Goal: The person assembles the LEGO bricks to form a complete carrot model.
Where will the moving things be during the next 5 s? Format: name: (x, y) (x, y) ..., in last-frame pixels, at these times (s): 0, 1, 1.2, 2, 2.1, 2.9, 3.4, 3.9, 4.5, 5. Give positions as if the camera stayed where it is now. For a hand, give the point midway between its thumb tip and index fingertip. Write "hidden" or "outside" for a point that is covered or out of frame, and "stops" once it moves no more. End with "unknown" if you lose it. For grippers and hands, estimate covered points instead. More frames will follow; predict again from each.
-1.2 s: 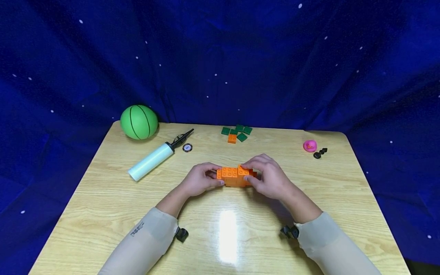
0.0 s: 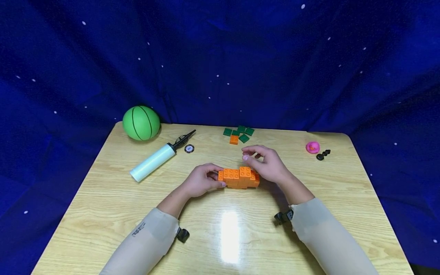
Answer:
orange square LEGO brick: (234, 140) (234, 140) (234, 140) (234, 139) (234, 140) (238, 145) (239, 149) (239, 154) (236, 163) (235, 169)
right hand: (244, 153) (239, 143) (238, 141) (236, 139) (237, 139) (240, 144) (241, 148) (240, 153) (238, 162) (237, 168)

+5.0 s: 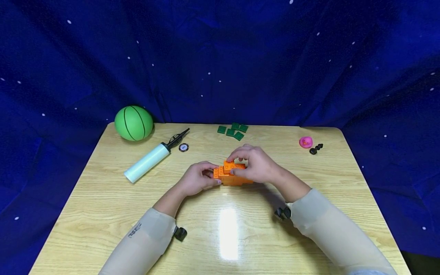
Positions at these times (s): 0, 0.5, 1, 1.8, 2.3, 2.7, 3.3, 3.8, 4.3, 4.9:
right hand: (232, 166) (232, 169) (232, 169) (231, 169) (229, 168) (230, 155) (243, 143) (242, 141) (241, 137) (240, 135)

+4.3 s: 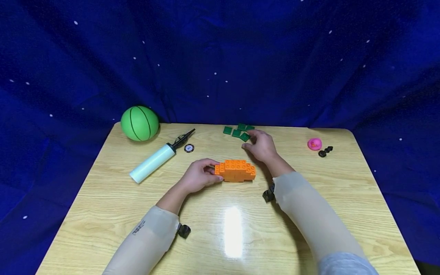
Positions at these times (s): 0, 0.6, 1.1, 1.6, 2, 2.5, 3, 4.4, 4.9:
green square LEGO plate: (245, 137) (245, 137) (247, 140) (251, 144) (252, 147) (255, 149) (254, 151) (248, 165) (247, 165)
right hand: (247, 138) (247, 136) (249, 139) (251, 143) (252, 146) (255, 148) (254, 149) (249, 164) (248, 164)

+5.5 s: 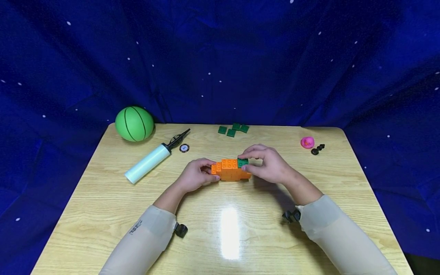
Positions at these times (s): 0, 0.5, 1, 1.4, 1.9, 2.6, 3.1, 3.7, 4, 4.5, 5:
green square LEGO plate: (231, 133) (231, 133) (231, 133) (231, 133) (231, 133) (231, 133) (231, 133) (233, 137) (237, 143) (242, 150) (244, 150)
right hand: (243, 162) (242, 162) (243, 159) (244, 152) (242, 142) (237, 138) (236, 134) (234, 136) (237, 142) (240, 148) (243, 148)

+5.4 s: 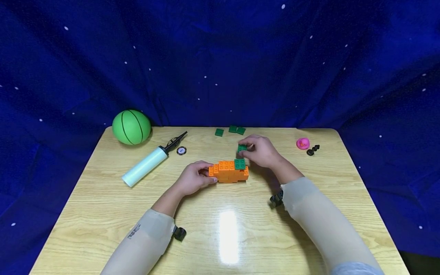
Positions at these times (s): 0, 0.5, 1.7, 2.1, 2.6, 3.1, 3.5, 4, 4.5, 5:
green square LEGO plate: (242, 148) (240, 146) (230, 157) (230, 162) stops
right hand: (241, 147) (240, 145) (229, 156) (228, 161) (229, 163) (229, 165) (229, 164) (230, 165) (235, 164) (243, 171)

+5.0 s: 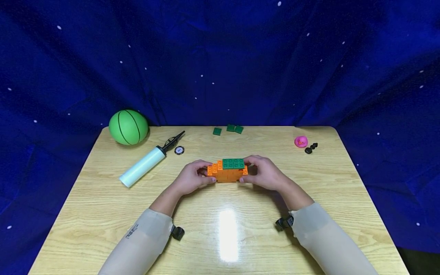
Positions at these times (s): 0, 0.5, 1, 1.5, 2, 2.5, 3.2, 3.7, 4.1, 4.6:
left hand: (218, 171) (217, 172) (211, 170) (209, 152) (213, 140) (215, 135) (221, 130) (219, 135) (217, 134) (219, 139)

